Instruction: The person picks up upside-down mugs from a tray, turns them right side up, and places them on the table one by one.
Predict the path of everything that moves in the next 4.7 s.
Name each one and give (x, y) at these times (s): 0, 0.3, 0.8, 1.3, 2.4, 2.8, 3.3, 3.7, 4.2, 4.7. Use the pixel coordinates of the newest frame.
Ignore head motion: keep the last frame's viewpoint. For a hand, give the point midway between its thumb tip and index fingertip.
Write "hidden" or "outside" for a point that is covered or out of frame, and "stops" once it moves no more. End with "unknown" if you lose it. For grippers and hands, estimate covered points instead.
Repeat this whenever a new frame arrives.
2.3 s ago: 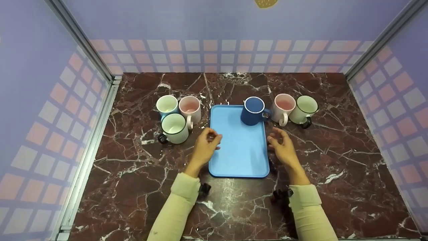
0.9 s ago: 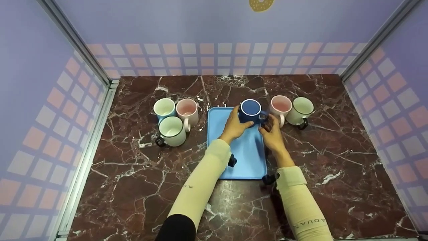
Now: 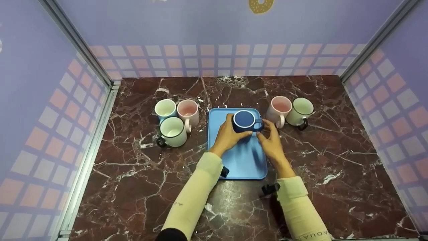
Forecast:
dark blue mug: (243, 122) (238, 128) (233, 139) (234, 141) (235, 143) (236, 145) (238, 144) (238, 147) stops
left hand: (241, 121) (238, 126) (233, 136) (234, 139) (233, 140) (227, 143) (226, 142) (226, 143) (230, 146) (234, 146)
right hand: (257, 124) (254, 127) (247, 136) (247, 139) (249, 140) (251, 139) (252, 138) (252, 138) (252, 140) (253, 142)

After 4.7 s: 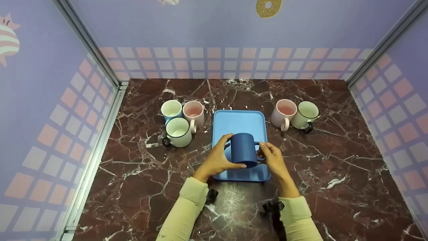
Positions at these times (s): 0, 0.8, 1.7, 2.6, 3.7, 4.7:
left hand: (239, 147) (237, 143) (234, 140) (241, 145) (241, 146) (224, 146)

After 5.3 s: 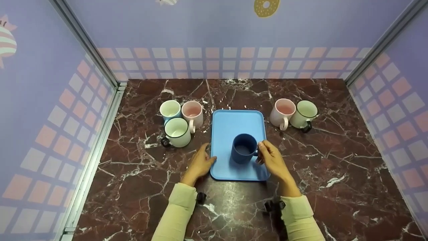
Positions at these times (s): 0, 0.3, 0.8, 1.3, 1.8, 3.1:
dark blue mug: (244, 149) (244, 148) (251, 146) (275, 140) (293, 138) (297, 134)
right hand: (257, 146) (258, 146) (264, 144) (289, 141) (307, 139) (309, 135)

